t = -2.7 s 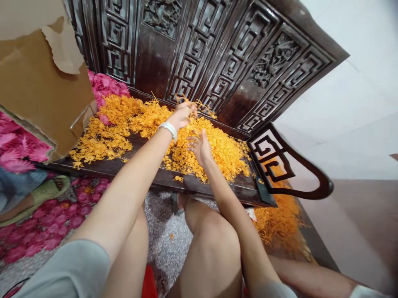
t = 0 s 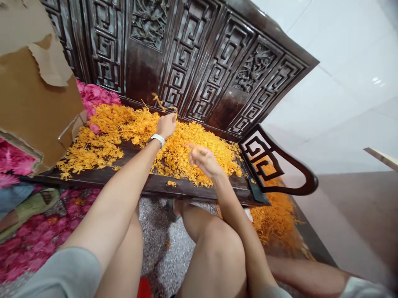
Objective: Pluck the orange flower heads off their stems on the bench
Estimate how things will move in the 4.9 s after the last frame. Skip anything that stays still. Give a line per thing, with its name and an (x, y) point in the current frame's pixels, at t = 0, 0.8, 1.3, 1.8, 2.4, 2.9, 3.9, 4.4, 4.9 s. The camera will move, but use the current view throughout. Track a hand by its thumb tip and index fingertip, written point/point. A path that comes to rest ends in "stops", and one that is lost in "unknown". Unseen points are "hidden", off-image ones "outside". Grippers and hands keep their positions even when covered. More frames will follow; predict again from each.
orange flower stem: (165, 107) (217, 127) hidden hidden hidden hidden hidden hidden hidden
orange flower stem: hidden hidden hidden (160, 86) (181, 118) (188, 125) (172, 123) (181, 126) (159, 108)
left hand: (173, 122)/(174, 124) (191, 142)/(189, 137) (144, 125)/(137, 125) (162, 63)/(151, 74) (177, 111)/(171, 118) (185, 123)/(171, 124) (154, 119)/(151, 113) (185, 124)/(176, 131) (149, 98)/(149, 111)
right hand: (192, 156)/(191, 162) (206, 134)/(204, 139) (323, 141)/(311, 146) (197, 110)/(198, 112) (191, 117)/(188, 120) (202, 121)/(195, 122) (191, 122)/(193, 121) (184, 119)/(184, 120) (184, 123)/(184, 132)

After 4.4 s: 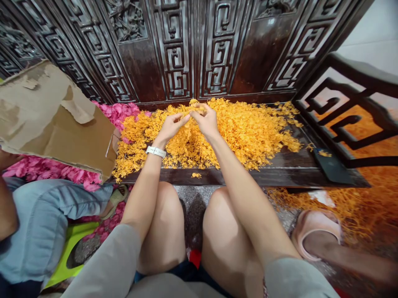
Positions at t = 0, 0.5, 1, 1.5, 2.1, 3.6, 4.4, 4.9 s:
orange flower stem: (188, 116) (163, 106) (133, 106) (153, 104) (197, 115) (184, 112) (167, 123) (187, 118)
left hand: (190, 113)/(186, 123) (149, 102)/(155, 113) (122, 105)/(135, 114) (156, 111)/(151, 106) (207, 117)/(203, 122) (181, 114)/(188, 115) (172, 119)/(168, 127) (190, 113)/(189, 121)
right hand: (189, 108)/(191, 108) (193, 110)/(197, 120) (246, 102)/(239, 112) unknown

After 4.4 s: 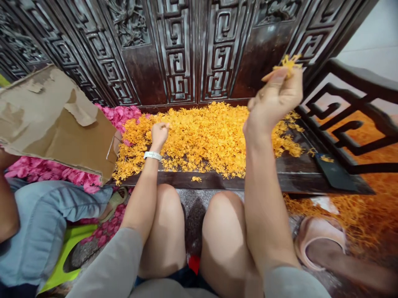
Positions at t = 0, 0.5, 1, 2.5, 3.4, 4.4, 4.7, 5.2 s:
orange flower stem: (167, 126) (187, 121) hidden (187, 124) (177, 123) (181, 116) (184, 127) (190, 126)
left hand: (172, 122)/(168, 130) (190, 117)/(189, 124) unknown

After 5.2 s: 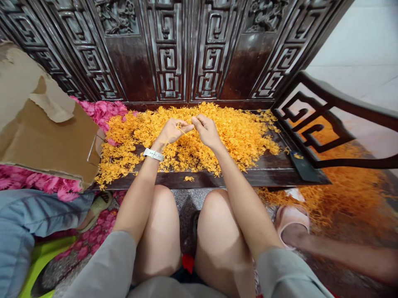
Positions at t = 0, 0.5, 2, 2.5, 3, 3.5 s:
orange flower stem: (184, 126) (160, 122) hidden (172, 121) (189, 130) (195, 127)
left hand: (197, 127)/(189, 133) (175, 121)/(171, 125) unknown
right hand: (192, 117)/(198, 128) (244, 100)/(235, 112) (206, 127)/(208, 138) (182, 134)/(185, 128) (182, 126)/(183, 126) (209, 108)/(209, 121)

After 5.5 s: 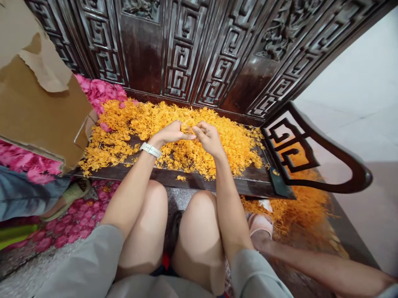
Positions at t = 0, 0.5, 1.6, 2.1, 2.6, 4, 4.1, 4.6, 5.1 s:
orange flower stem: (188, 131) (167, 108) (182, 120) (169, 113) (143, 101) (175, 113) (171, 108) (234, 134) (225, 118)
left hand: (194, 136)/(187, 129) (176, 101)/(178, 108) (183, 102)/(189, 109) (184, 102)/(179, 111) (167, 97)/(164, 104) (188, 105)/(185, 113) (179, 97)/(179, 108) (143, 105)/(149, 111) (200, 112)/(200, 121)
right hand: (192, 126)/(195, 134) (219, 114)/(216, 112) (193, 122)/(192, 128) (199, 118)/(197, 129) (218, 139)/(210, 138) (212, 115)/(211, 126) (207, 118)/(209, 125) (223, 119)/(220, 124) (232, 112)/(218, 122)

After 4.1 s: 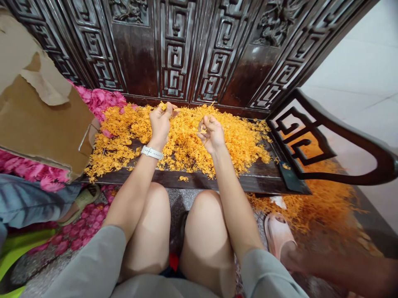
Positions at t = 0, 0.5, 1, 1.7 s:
orange flower stem: (167, 108) (230, 129) (221, 113) (245, 112)
left hand: (173, 97)/(175, 108) (141, 109)/(147, 114) (194, 110)/(196, 119) (167, 100)/(180, 105)
right hand: (202, 115)/(206, 123) (216, 115)/(216, 120) (227, 106)/(215, 118) (252, 108)/(234, 116)

